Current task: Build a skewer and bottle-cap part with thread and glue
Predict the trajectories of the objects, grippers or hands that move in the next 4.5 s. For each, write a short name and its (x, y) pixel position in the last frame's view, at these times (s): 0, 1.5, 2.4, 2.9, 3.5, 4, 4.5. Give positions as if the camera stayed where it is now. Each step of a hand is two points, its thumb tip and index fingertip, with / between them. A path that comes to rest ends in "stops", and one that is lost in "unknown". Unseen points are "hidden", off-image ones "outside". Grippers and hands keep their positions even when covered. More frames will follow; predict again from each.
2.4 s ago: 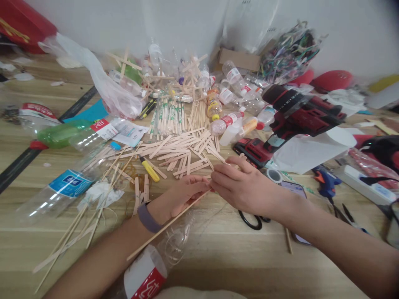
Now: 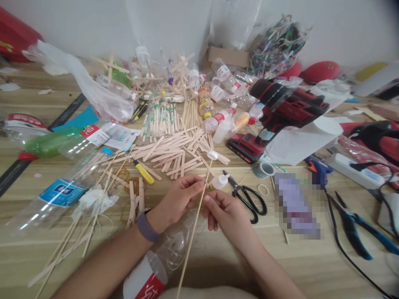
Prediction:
white glue bottle with yellow-green label: (218, 183) hidden (250, 176) (250, 177) (248, 172) (247, 178) (244, 182)
left hand: (209, 182)/(205, 189) (203, 183)/(201, 190) (206, 191)/(202, 194) (205, 193)/(202, 197) (206, 195)/(202, 197) stops

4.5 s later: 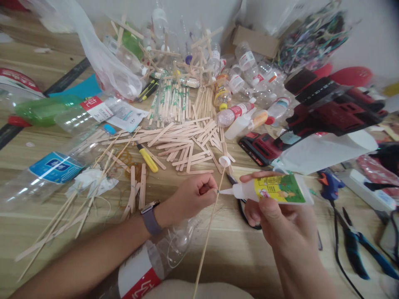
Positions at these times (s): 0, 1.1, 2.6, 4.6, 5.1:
white glue bottle with yellow-green label: (272, 189) (274, 194) (286, 198) hidden (277, 198)
right hand: (260, 195)/(250, 185) (257, 200)/(257, 182) (267, 201)/(259, 182) unknown

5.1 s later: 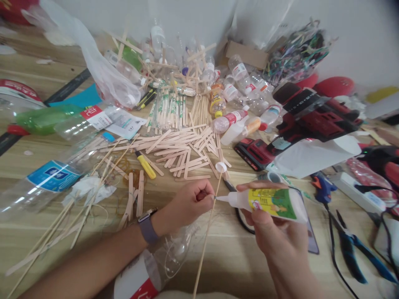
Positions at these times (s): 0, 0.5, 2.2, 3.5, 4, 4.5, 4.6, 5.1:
white glue bottle with yellow-green label: (268, 202) (271, 209) (268, 201) (264, 189) (267, 195) (271, 196) (264, 198) (270, 215)
right hand: (256, 209)/(252, 188) (250, 217)/(252, 193) (251, 204)/(252, 186) (271, 188)/(254, 178) (266, 197)/(253, 184) (263, 199)/(255, 187) (263, 200)/(255, 187) (255, 222)/(262, 199)

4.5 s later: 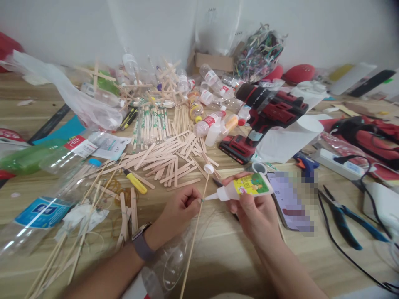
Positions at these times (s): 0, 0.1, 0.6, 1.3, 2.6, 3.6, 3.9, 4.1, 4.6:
white glue bottle with yellow-green label: (244, 187) (239, 190) (240, 204) (240, 206) (241, 206) (239, 208) (245, 211) (240, 210) (248, 215)
right hand: (238, 191)/(231, 182) (237, 192)/(231, 181) (229, 213)/(234, 191) (227, 211)/(233, 193) (227, 214)/(235, 193) (228, 221)/(233, 196) (228, 220)/(233, 196) (229, 221)/(234, 197) (230, 225)/(236, 199)

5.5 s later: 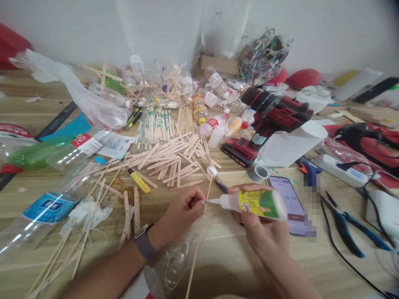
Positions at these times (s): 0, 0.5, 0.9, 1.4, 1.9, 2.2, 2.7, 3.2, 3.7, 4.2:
wooden skewer with white bottle cap and thread: (199, 233) (198, 229) (194, 227) (187, 221) (182, 216) (182, 220) (188, 231) (187, 229) (190, 231) (187, 228)
white glue bottle with yellow-green label: (252, 203) (271, 191) (267, 179) (245, 159) (230, 158) stops
left hand: (202, 203)/(199, 208) (203, 202)/(198, 207) (202, 198)/(196, 204) (197, 192)/(192, 199) (195, 190)/(189, 197) (197, 197)/(190, 202) (200, 204)/(197, 209) (198, 203)/(195, 209) (203, 207)/(198, 211) (202, 202)/(197, 208)
right hand: (235, 210)/(240, 192) (280, 190)/(271, 187) (276, 184)/(263, 180) (233, 165)/(235, 162) (226, 165)/(227, 159) (261, 177)/(256, 169) (214, 204)/(207, 205) (244, 183)/(239, 180) (216, 188)/(208, 191) (212, 184)/(206, 194)

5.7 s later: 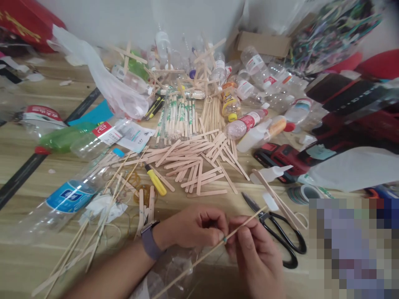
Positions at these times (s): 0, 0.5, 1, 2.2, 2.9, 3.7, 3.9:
wooden skewer with white bottle cap and thread: (209, 252) (210, 255) (214, 253) (224, 283) (225, 297) (220, 296) (215, 293)
left hand: (219, 240)/(219, 239) (221, 244)/(219, 242) (229, 247)/(219, 242) (231, 248)/(233, 254) (243, 255)/(243, 257) (242, 260)/(230, 262) (245, 257)/(233, 269)
right hand: (239, 225)/(229, 224) (242, 229)/(231, 237) (245, 233)/(233, 237) (251, 230)/(244, 237) (257, 238)/(252, 246) (263, 237)/(256, 246) (263, 234)/(258, 244)

